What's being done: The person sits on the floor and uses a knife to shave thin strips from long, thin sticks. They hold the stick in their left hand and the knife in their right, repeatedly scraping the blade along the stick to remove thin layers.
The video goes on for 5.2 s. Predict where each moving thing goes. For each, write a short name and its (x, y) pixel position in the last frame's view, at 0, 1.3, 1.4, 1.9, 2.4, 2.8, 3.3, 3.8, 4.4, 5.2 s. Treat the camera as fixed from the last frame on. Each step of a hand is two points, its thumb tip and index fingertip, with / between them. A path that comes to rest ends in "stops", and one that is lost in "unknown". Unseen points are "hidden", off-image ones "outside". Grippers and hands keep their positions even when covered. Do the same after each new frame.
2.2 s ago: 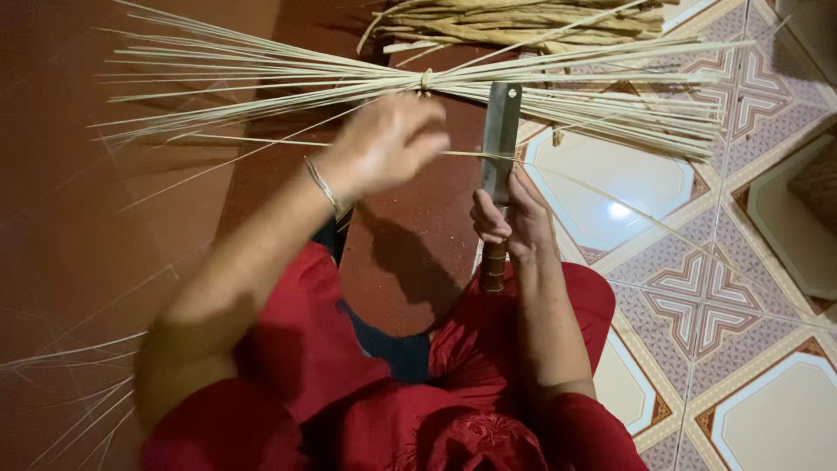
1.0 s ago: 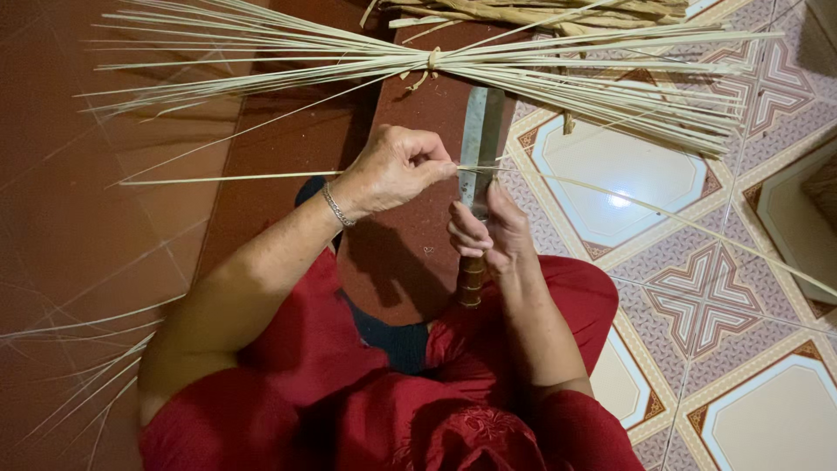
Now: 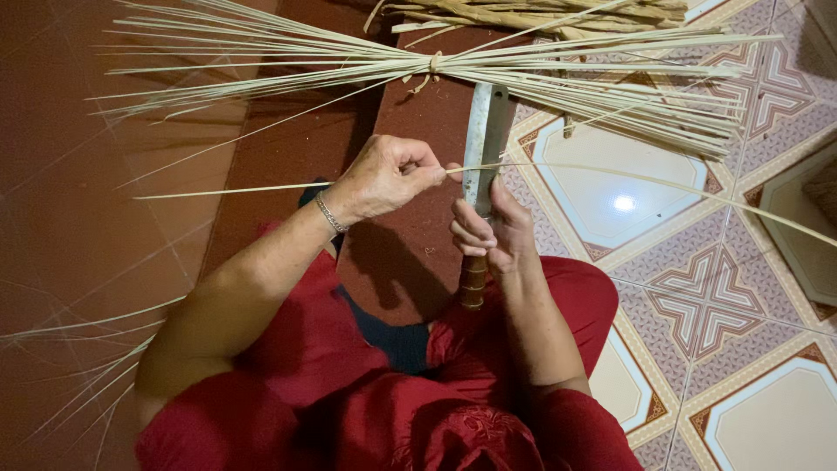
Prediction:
knife with wooden handle: (480, 186) (481, 181) (472, 185) (463, 187) (483, 179) (464, 185) (488, 179) (497, 185) (607, 220) (544, 146)
long thin pale stick: (497, 165) (508, 166) (506, 165) (510, 161) (517, 156) (517, 156) (526, 156) (548, 164) (641, 202) (593, 112)
left hand: (441, 174)/(433, 183) (441, 172)/(425, 183) (444, 171)/(428, 183) (450, 171)/(436, 180) (437, 173)/(426, 185) (446, 172)/(431, 187) (430, 170)/(422, 178) (446, 174)/(433, 180) (458, 196)/(465, 185) (443, 129)/(445, 125)
right hand: (501, 176)/(452, 170) (501, 170)/(448, 168) (495, 169)/(451, 176) (486, 173)/(451, 178) (502, 169)/(449, 167) (486, 174)/(449, 176) (512, 168)/(456, 164) (523, 175)/(470, 170) (647, 206)/(576, 195) (581, 129)/(515, 121)

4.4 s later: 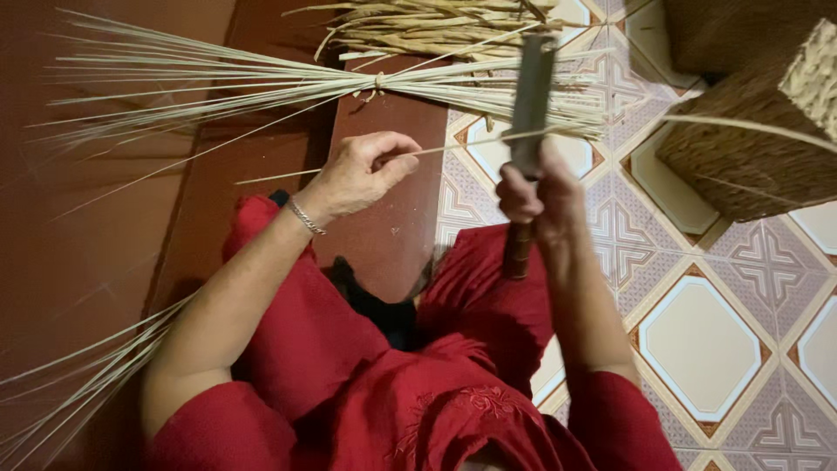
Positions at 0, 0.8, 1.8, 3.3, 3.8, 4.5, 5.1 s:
knife with wooden handle: (526, 150) (477, 95) hidden (473, 156) (491, 131) (442, 164) (407, 166)
long thin pale stick: (543, 132) (500, 72) (202, 470) (362, 197) (362, 176) (355, 167) (366, 168)
left hand: (418, 161)/(420, 154) (400, 107)/(400, 106) (183, 445)/(174, 425) (334, 193)/(332, 192) (326, 171)/(325, 171) (334, 165)/(328, 168) (345, 172)/(343, 174)
right hand: (547, 132)/(502, 140) (498, 75)/(454, 84) outside/(258, 466) (501, 144)/(449, 150) (512, 113)/(471, 119) (470, 159)/(421, 134) (419, 151)/(389, 153)

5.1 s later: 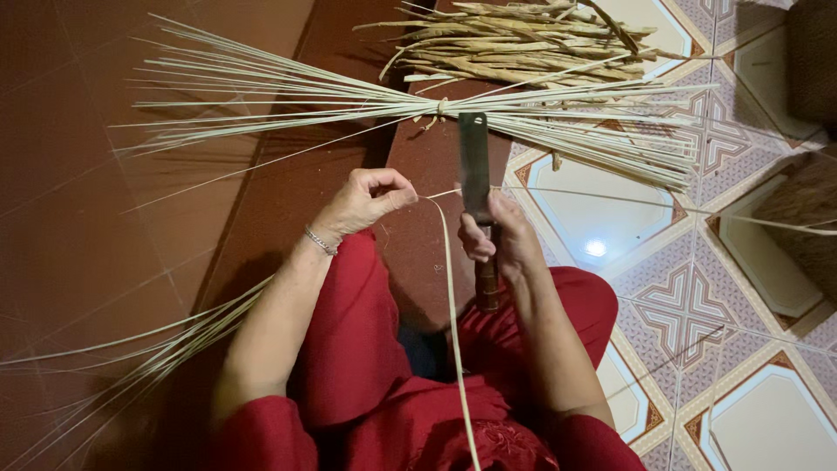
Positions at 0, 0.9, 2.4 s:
knife with wooden handle: (479, 205) (496, 204) (449, 206)
right hand: (495, 193)/(462, 188) (512, 182)/(481, 177) (457, 187)/(437, 191)

